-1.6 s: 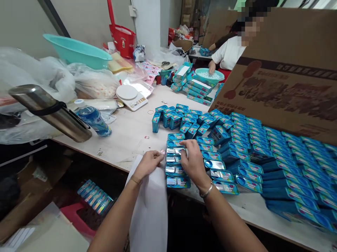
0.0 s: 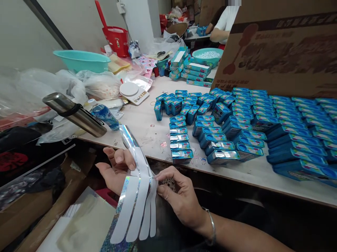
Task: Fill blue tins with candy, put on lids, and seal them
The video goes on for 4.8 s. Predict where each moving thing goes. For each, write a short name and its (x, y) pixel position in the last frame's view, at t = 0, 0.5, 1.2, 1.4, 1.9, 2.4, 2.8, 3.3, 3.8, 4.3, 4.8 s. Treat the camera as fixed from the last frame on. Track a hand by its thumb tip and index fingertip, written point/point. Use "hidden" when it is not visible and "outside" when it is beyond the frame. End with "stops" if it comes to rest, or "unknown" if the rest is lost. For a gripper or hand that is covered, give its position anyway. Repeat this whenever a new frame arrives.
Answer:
holographic sticker sheet: (141, 200) (143, 199) (143, 199) (144, 199) (141, 197) (134, 199) (173, 193) (213, 213) (234, 198) (243, 214) (233, 220)
left hand: (88, 163)/(108, 149) (89, 167)/(106, 155) (87, 170)/(105, 156) (87, 170)/(104, 157) (74, 178)/(96, 160) (54, 181)/(86, 161) (132, 188)/(127, 169) (180, 208)/(171, 204) (203, 188)/(194, 182) (234, 188)/(234, 193) (237, 194)/(234, 202)
right hand: (157, 187)/(157, 183) (161, 186)/(162, 187) (161, 187)/(158, 184) (160, 184)/(160, 184) (164, 194)/(157, 182) (166, 188)/(163, 167) (204, 179)/(199, 165) (253, 198)/(251, 194) (276, 191)/(275, 194) (265, 179)/(259, 173) (238, 191)/(230, 185)

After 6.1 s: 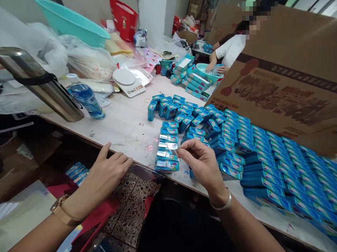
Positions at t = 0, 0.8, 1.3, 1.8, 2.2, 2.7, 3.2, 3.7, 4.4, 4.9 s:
holographic sticker sheet: (71, 237) (137, 181) (133, 174) (147, 174) (150, 178) (153, 212) (167, 211) (160, 205) (122, 204) (148, 170)
holographic seal strip: (173, 149) (159, 128) (161, 129) (165, 131) (166, 130) (170, 132) (170, 132) (170, 132) hidden hidden
holographic seal strip: hidden hidden hidden hidden hidden hidden (179, 187) (171, 178) (154, 138) (165, 121)
left hand: (122, 163)/(132, 167) (145, 123)/(153, 129) (158, 127)/(153, 134) (161, 130)/(157, 137) (159, 134)/(156, 139) (153, 149)/(154, 143) (171, 149)/(170, 142) (163, 144)/(162, 139) (145, 141)/(156, 145) (159, 122)/(157, 127)
right hand: (178, 151)/(180, 154) (161, 122)/(164, 125) (167, 124)/(168, 129) (171, 129)/(171, 132) (175, 130)/(173, 126) (166, 183)/(163, 171) (188, 188)/(178, 181) (179, 177)/(169, 173) (164, 130)/(165, 136) (172, 118)/(171, 121)

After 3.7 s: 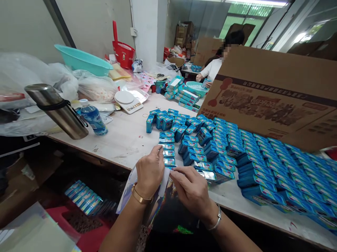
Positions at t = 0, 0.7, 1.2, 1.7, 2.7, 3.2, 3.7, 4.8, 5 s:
holographic sticker sheet: (162, 204) (129, 205) (149, 177) (149, 170) (160, 224) (152, 208) (124, 192) (174, 196) (174, 196)
row of blue tins: (167, 151) (167, 151) (167, 151) (167, 151) (166, 156) (165, 155) (134, 145) (126, 139) (126, 139)
holographic seal strip: (170, 178) (153, 146) (162, 131) (163, 135) (169, 134) (167, 134) (138, 126) hidden hidden
left hand: (161, 150)/(160, 147) (146, 148)/(155, 152) (156, 133)/(155, 138) (158, 136)/(157, 140) (167, 182)/(156, 161) (163, 177)/(156, 156) (131, 164)/(130, 157) (180, 152)/(180, 140) (182, 154)/(184, 141)
right hand: (177, 176)/(168, 174) (161, 138)/(162, 143) (168, 128)/(167, 131) (169, 132)/(168, 133) (181, 145)/(175, 142) unknown

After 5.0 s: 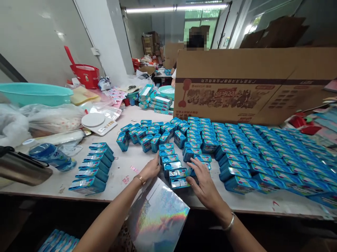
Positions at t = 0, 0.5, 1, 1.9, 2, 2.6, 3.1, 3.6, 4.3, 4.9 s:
holographic sticker sheet: (158, 216) (167, 244) (190, 242) outside outside outside (164, 229) (167, 209) (161, 206) (163, 210)
holographic seal strip: hidden hidden hidden (206, 217) (206, 216) (206, 216) (189, 195) (167, 172) (167, 168) (170, 168)
left hand: (161, 165)/(162, 150) (142, 170)/(134, 155) (180, 209)/(181, 202) (207, 214)/(209, 214) (207, 213)/(209, 213) (206, 212)/(207, 210) (151, 195)/(154, 199) (146, 188)/(152, 187) (161, 169)/(160, 179) (165, 166)/(163, 176)
right hand: (186, 177)/(186, 164) (188, 195)/(181, 180) (208, 202)/(196, 198) (212, 217)/(203, 202) (212, 217)/(204, 202) (214, 220)/(205, 209) (199, 195)/(198, 199) (172, 167)/(175, 169) (171, 164)/(172, 167) (174, 163)/(173, 167)

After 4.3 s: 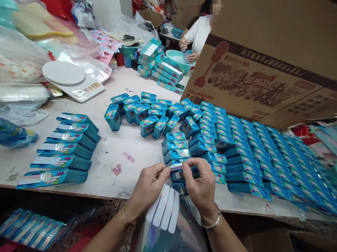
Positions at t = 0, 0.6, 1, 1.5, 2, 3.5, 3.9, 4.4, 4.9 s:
holographic sticker sheet: (171, 224) (170, 222) (171, 232) outside outside (153, 219) (151, 207) (157, 216) outside
holographic seal strip: (176, 167) (177, 164) (177, 164) (192, 177) (192, 177) hidden hidden hidden hidden
holographic seal strip: hidden hidden hidden hidden outside (174, 161) (174, 153) (175, 155) (189, 165)
left hand: (171, 169)/(167, 181) (172, 163)/(168, 174) (171, 165)/(168, 173) (166, 207)/(166, 216) (229, 242)/(224, 245) (170, 163)/(165, 171) (170, 154)/(162, 162) (170, 156)/(166, 163) (173, 181)/(168, 186)
right hand: (186, 165)/(186, 169) (185, 161)/(184, 166) (188, 161)/(183, 158) outside/(204, 241) (245, 248)/(231, 237) (180, 155)/(181, 161) (184, 150)/(183, 155) (184, 151)/(180, 148) (201, 198)/(196, 180)

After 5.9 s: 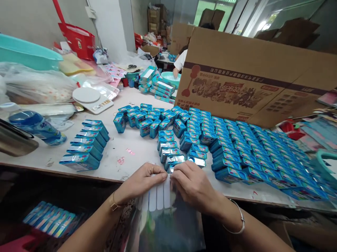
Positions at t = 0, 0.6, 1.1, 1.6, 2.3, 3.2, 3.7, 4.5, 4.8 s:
holographic sticker sheet: (164, 217) (149, 186) (156, 167) (158, 168) (155, 202) (146, 215) (149, 180) (158, 160) (160, 160)
holographic seal strip: (173, 183) (158, 147) (161, 136) (162, 138) (167, 138) (167, 138) hidden hidden hidden
holographic seal strip: hidden hidden hidden hidden hidden (175, 174) (161, 138) (163, 133) (163, 133)
left hand: (167, 174)/(163, 186) (155, 152)/(157, 154) (156, 135)/(154, 143) (158, 138)/(155, 145) (164, 162)/(163, 166) (167, 179)/(168, 167) (157, 141)/(154, 149) (157, 132)/(155, 138) (158, 135)/(154, 139)
right hand: (176, 178)/(172, 183) (161, 139)/(163, 145) (169, 133)/(169, 136) (168, 136)/(168, 138) (173, 168)/(168, 156) (181, 165)/(179, 171) (165, 133)/(166, 138) (169, 131)/(168, 133) (171, 132)/(168, 128)

